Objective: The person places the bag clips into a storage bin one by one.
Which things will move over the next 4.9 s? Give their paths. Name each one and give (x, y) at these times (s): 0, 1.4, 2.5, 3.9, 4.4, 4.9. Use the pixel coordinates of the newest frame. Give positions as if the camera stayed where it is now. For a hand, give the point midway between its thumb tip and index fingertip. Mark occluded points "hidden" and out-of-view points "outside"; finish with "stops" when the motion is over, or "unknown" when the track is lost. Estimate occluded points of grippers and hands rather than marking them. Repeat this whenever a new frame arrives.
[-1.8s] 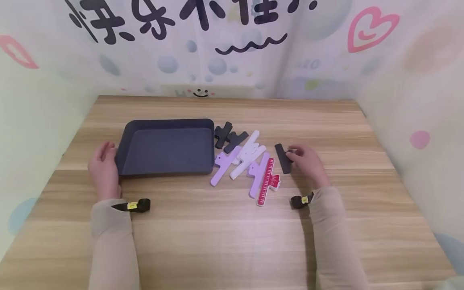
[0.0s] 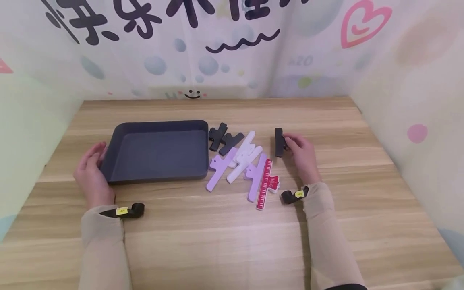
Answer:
small black bag clip: (280, 142) (255, 138) (216, 148) (203, 157) stops
left hand: (100, 147) (103, 146) (107, 150) (107, 147) stops
right hand: (283, 136) (262, 134) (222, 147) (210, 156) stops

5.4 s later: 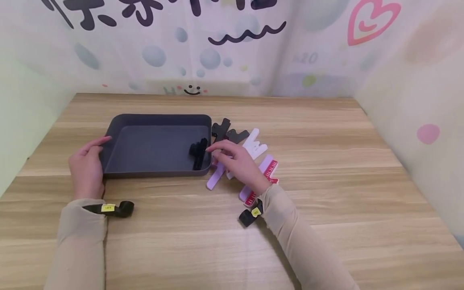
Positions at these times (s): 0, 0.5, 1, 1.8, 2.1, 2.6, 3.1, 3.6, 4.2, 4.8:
long white bag clip: (256, 153) (256, 153) (256, 153) (256, 153) (256, 153) (256, 153) (256, 153) (244, 175) stops
red and white bag clip: (264, 184) (264, 184) (268, 181) (276, 176) stops
long purple bag clip: (256, 177) (256, 177) (262, 175) stops
right hand: (211, 152) (212, 152) (222, 144) (240, 136) (238, 139) (232, 147) (232, 145) (233, 143) stops

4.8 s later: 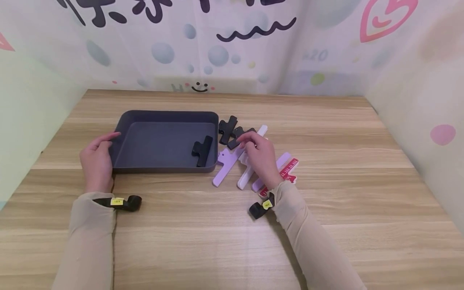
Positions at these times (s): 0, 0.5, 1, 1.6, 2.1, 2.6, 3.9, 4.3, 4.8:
long white bag clip: (248, 172) (247, 172) (245, 172) (240, 166) (240, 166) (240, 166) (240, 167) (239, 170) (238, 175)
right hand: (242, 142) (241, 146) (242, 149) (239, 147) (239, 148) (239, 147) (239, 147) (239, 148) (236, 153)

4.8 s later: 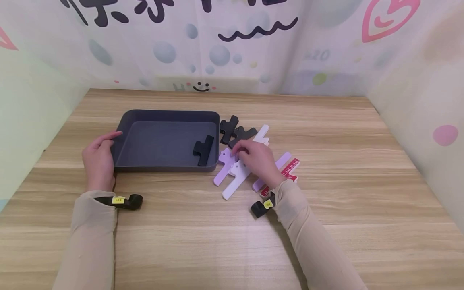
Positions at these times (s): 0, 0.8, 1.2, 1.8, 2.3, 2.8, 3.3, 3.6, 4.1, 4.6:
long white bag clip: (239, 175) (241, 179) (241, 179) (242, 179) (240, 178) (242, 169) (235, 188) (235, 193) (232, 192) (224, 164)
long purple bag clip: (272, 172) (272, 172) (272, 172) (272, 172) (272, 172) (272, 172) (272, 172) (272, 172) (270, 184) (255, 184)
right hand: (237, 153) (231, 166) (230, 165) (232, 163) (237, 165) (241, 155) (232, 168) (228, 177) (230, 180) (231, 156)

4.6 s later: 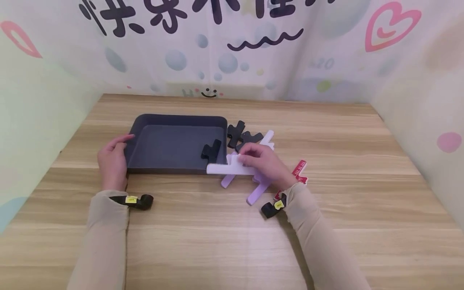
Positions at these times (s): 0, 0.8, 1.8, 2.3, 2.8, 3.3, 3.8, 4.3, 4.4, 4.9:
long white bag clip: (232, 167) (218, 147) (216, 147) (214, 145) (210, 146) (214, 142) stops
red and white bag clip: (296, 174) (296, 174) (296, 174) (296, 174) (296, 174) (296, 174) (296, 174) (296, 174) (296, 174) (270, 182)
long purple bag clip: (262, 185) (244, 178) stops
right hand: (239, 158) (228, 141) (222, 140) (221, 139) (220, 139) (219, 140) (227, 138) (243, 156) (248, 159) (266, 175)

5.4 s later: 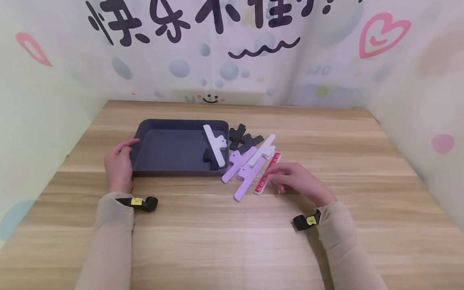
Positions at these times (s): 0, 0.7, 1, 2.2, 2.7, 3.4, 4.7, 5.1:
red and white bag clip: (268, 173) (268, 167) (266, 165) (270, 159) stops
right hand: (267, 177) (268, 172) (271, 168) (277, 159) (278, 160) (278, 160) (275, 162) (275, 162)

